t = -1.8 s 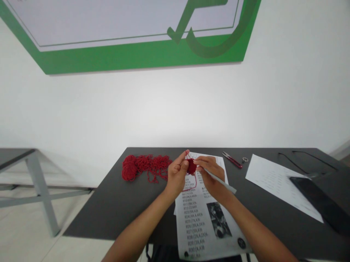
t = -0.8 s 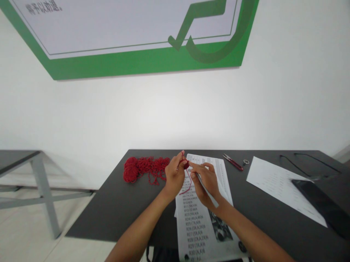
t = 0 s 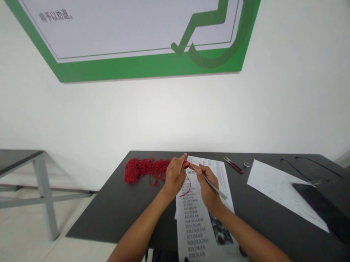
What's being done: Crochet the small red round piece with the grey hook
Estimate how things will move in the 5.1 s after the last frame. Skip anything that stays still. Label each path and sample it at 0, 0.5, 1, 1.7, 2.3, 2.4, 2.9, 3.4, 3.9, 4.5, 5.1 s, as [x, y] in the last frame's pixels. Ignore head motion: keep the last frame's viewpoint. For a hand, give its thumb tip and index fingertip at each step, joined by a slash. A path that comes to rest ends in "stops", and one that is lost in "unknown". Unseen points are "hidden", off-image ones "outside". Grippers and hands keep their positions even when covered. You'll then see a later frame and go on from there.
small red crochet piece: [186, 164] [186, 165] [185, 164] [192, 170] [189, 167] [189, 168] [191, 168] [192, 170] [193, 172] [192, 169] [189, 167]
grey crochet hook: [210, 183] [210, 182] [201, 190] [216, 170] [215, 187] [211, 191] [206, 196] [214, 190] [215, 187] [209, 194] [207, 191]
left hand: [184, 163]/[187, 155] [184, 161]/[187, 155] [183, 163]/[187, 154] [193, 167]/[192, 157] [186, 164]/[188, 156] [187, 165]/[188, 157] [190, 167]/[189, 156] [191, 169]/[189, 156] [193, 169]/[188, 155] [194, 167]/[191, 155] [188, 165]/[187, 151]
right hand: [197, 171]/[192, 168] [197, 170]/[193, 168] [192, 174]/[188, 174] [205, 164]/[201, 165] [198, 174]/[193, 175] [197, 175]/[192, 174] [194, 176]/[190, 174] [197, 174]/[191, 172] [199, 175]/[195, 175] [195, 172]/[196, 169] [194, 176]/[190, 170]

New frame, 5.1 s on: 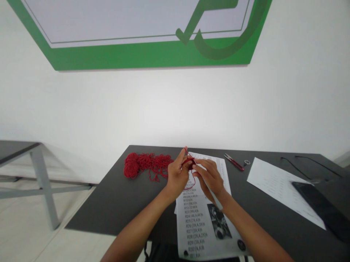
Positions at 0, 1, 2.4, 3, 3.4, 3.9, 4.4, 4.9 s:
grey crochet hook: [208, 187] [216, 178] [218, 170] [218, 169] [216, 183] [205, 179] [205, 187] [221, 170]
left hand: [189, 161]/[188, 147] [187, 160]/[189, 150] [194, 159]/[196, 154] [193, 161]/[189, 149] [188, 160]/[185, 149] [192, 160]/[187, 151] [195, 162]/[194, 156] [198, 163]/[187, 148]
right hand: [195, 172]/[192, 167] [203, 166]/[197, 163] [204, 166]/[199, 166] [206, 166]/[201, 167] [199, 172]/[194, 170] [193, 176]/[188, 173] [195, 173]/[191, 170] [205, 163]/[203, 162]

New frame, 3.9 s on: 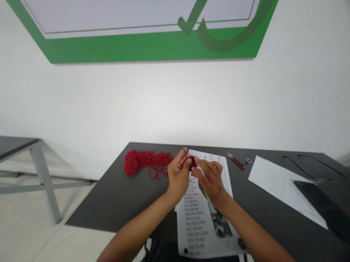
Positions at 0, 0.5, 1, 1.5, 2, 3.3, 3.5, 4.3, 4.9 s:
small red crochet piece: [192, 162] [194, 160] [196, 165] [197, 166] [198, 166] [191, 163] [189, 161] [194, 166] [191, 169]
grey crochet hook: [207, 178] [207, 186] [224, 168] [229, 165] [230, 169] [218, 180] [212, 181] [220, 167] [219, 178]
left hand: [193, 158]/[188, 149] [197, 161]/[196, 154] [200, 162]/[188, 146] [201, 162]/[190, 146] [199, 163]/[189, 147] [194, 159]/[187, 143] [188, 157]/[186, 143] [194, 161]/[191, 148] [195, 162]/[193, 149]
right hand: [194, 174]/[189, 172] [197, 171]/[192, 168] [207, 161]/[205, 160] [212, 159]/[208, 161] [211, 161]/[208, 163] [199, 168]/[197, 168] [195, 168]/[194, 169] [203, 160]/[198, 162] [199, 169]/[194, 168]

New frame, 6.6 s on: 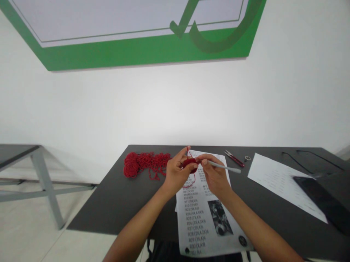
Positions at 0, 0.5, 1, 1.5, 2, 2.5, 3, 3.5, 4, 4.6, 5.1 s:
small red crochet piece: [191, 164] [193, 166] [193, 166] [194, 164] [192, 166] [186, 160] [185, 159] [192, 164] [190, 167] [185, 167] [188, 167]
grey crochet hook: [220, 166] [224, 161] [224, 174] [208, 187] [221, 179] [209, 182] [215, 173] [218, 170] [214, 181] [218, 178] [215, 168]
left hand: [197, 164]/[190, 147] [200, 166]/[193, 149] [198, 165]/[192, 149] [195, 166]/[193, 152] [193, 160]/[191, 149] [186, 155]/[185, 147] [186, 155]/[185, 147] [192, 162]/[191, 152] [192, 160]/[192, 154] [185, 160]/[188, 152] [189, 162]/[191, 155]
right hand: [202, 160]/[199, 160] [206, 158]/[203, 161] [203, 165]/[200, 164] [196, 172]/[192, 166] [199, 168]/[194, 165] [194, 167]/[191, 165] [198, 162]/[194, 161] [200, 162]/[195, 162] [196, 169]/[192, 170] [200, 170]/[196, 173] [207, 161]/[203, 168]

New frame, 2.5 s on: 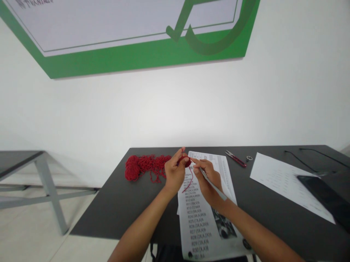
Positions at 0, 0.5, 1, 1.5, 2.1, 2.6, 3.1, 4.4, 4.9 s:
small red crochet piece: [186, 162] [186, 160] [192, 165] [190, 169] [186, 169] [189, 169] [193, 168] stops
grey crochet hook: [211, 183] [216, 174] [219, 171] [215, 182] [219, 179] [215, 169] [221, 165] [226, 172] [219, 193]
left hand: [187, 157]/[185, 148] [187, 157]/[185, 149] [193, 164]/[191, 153] [192, 162]/[192, 156] [185, 162]/[188, 153] [189, 164]/[191, 157] [199, 166]/[194, 155] [198, 165]/[195, 157] [196, 166]/[195, 158]
right hand: [195, 168]/[192, 166] [199, 163]/[195, 162] [201, 163]/[195, 163] [196, 171]/[193, 171] [200, 171]/[197, 174] [207, 162]/[203, 169] [205, 161]/[201, 163] [206, 166]/[202, 166] [200, 177]/[197, 172]

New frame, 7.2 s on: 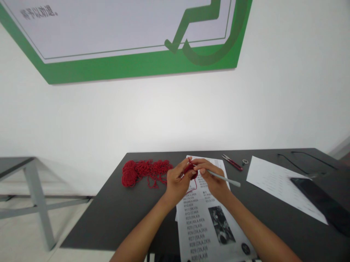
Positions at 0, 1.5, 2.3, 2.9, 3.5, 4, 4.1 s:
small red crochet piece: [192, 170] [184, 173] [189, 171] stops
grey crochet hook: [219, 177] [216, 182] [215, 170] [222, 164] [222, 172] [207, 192] [208, 194]
left hand: [193, 170]/[192, 158] [185, 167]/[186, 160] [194, 169]/[190, 159] [196, 170]/[193, 160] stops
right hand: [201, 170]/[194, 170] [197, 177]/[196, 178] [203, 164]/[200, 166] [204, 162]/[201, 165] [202, 167]/[199, 168] [195, 178]/[190, 170] [195, 178]/[191, 170]

